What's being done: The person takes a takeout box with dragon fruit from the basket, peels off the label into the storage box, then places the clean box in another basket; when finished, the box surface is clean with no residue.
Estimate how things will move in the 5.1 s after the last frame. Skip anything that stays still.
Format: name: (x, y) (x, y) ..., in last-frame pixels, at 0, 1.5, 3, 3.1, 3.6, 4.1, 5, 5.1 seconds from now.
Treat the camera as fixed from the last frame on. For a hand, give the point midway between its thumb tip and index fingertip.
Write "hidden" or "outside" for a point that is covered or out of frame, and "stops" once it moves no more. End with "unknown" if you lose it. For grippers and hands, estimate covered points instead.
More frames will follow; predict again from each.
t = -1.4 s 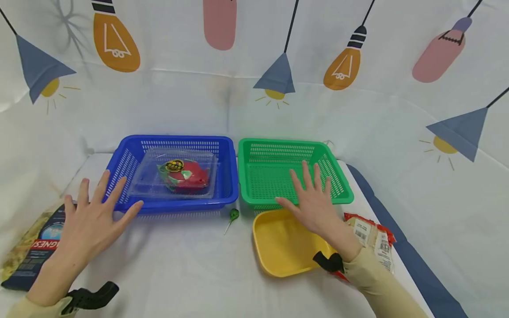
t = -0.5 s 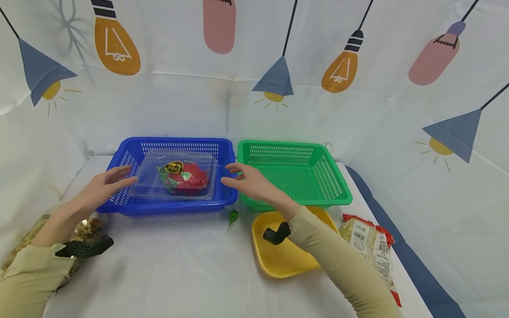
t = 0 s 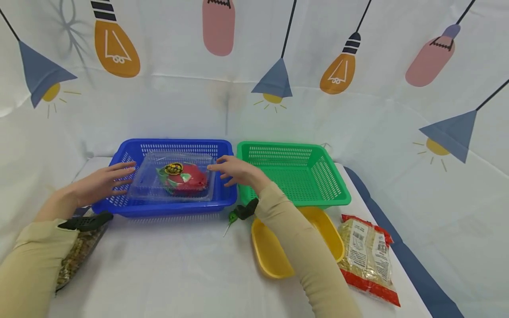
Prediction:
clear takeout box with dragon fruit: (174, 177) (173, 176) (177, 176) (177, 179) (182, 192) (186, 210) (183, 253) (182, 256)
round black and yellow label sticker: (173, 168) (171, 166) (176, 163) (177, 166) (181, 181) (184, 201) (183, 244) (182, 247)
left hand: (129, 167) (134, 169) (128, 163) (129, 165) (129, 178) (133, 196) (139, 236) (140, 239)
right hand: (211, 165) (204, 163) (219, 158) (221, 161) (227, 176) (233, 191) (228, 228) (227, 231)

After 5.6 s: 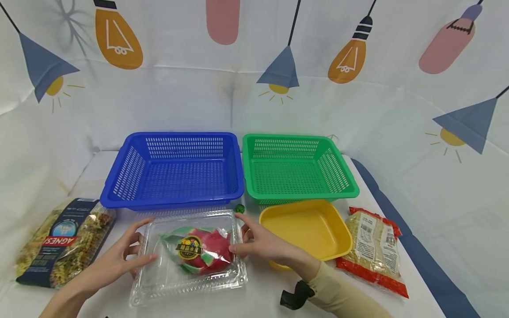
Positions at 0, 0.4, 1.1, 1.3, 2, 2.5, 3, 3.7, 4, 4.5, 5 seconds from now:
round black and yellow label sticker: (188, 247) (189, 243) (188, 242) (188, 243) (189, 244) (189, 244) (189, 244) (194, 240) (209, 234) (234, 229) (257, 228)
right hand: (231, 232) (230, 228) (197, 242) (193, 241) (190, 240) (189, 240) (190, 242) (199, 239) (212, 232) (239, 231) (261, 232)

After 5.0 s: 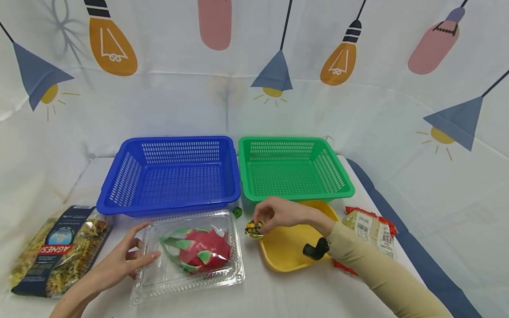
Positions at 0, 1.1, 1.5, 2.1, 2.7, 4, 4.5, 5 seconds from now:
round black and yellow label sticker: (254, 230) (272, 236) (271, 237) (273, 236) stops
right hand: (259, 234) (279, 240) (273, 242) (282, 239) (290, 237) (229, 231) (229, 232) (242, 227)

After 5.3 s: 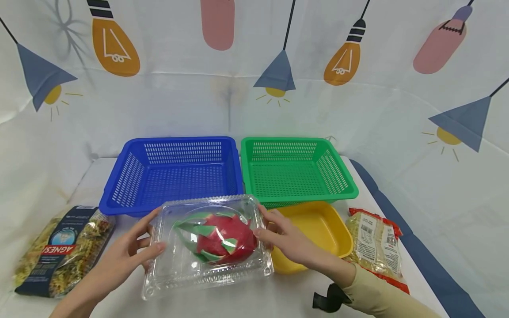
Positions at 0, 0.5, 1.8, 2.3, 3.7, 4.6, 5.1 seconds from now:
clear takeout box with dragon fruit: (208, 244) (231, 227) (276, 182) (286, 169) (292, 169) (293, 175) (293, 174)
left hand: (159, 226) (185, 209) (232, 164) (247, 156) (261, 163) (266, 167) (266, 169)
right hand: (254, 218) (278, 204) (316, 164) (323, 153) (326, 162) (321, 169) (319, 167)

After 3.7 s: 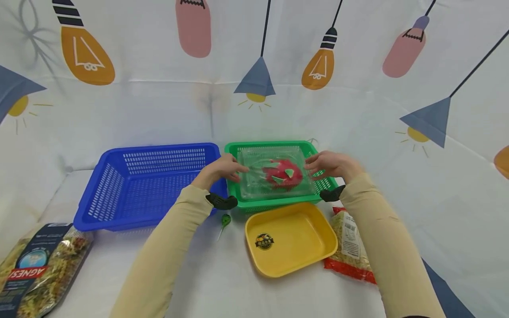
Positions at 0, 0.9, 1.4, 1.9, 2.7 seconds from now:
left hand: (244, 168) (250, 171) (250, 173) (247, 171) (256, 181)
right hand: (307, 164) (303, 171) (302, 169) (303, 168) (301, 176)

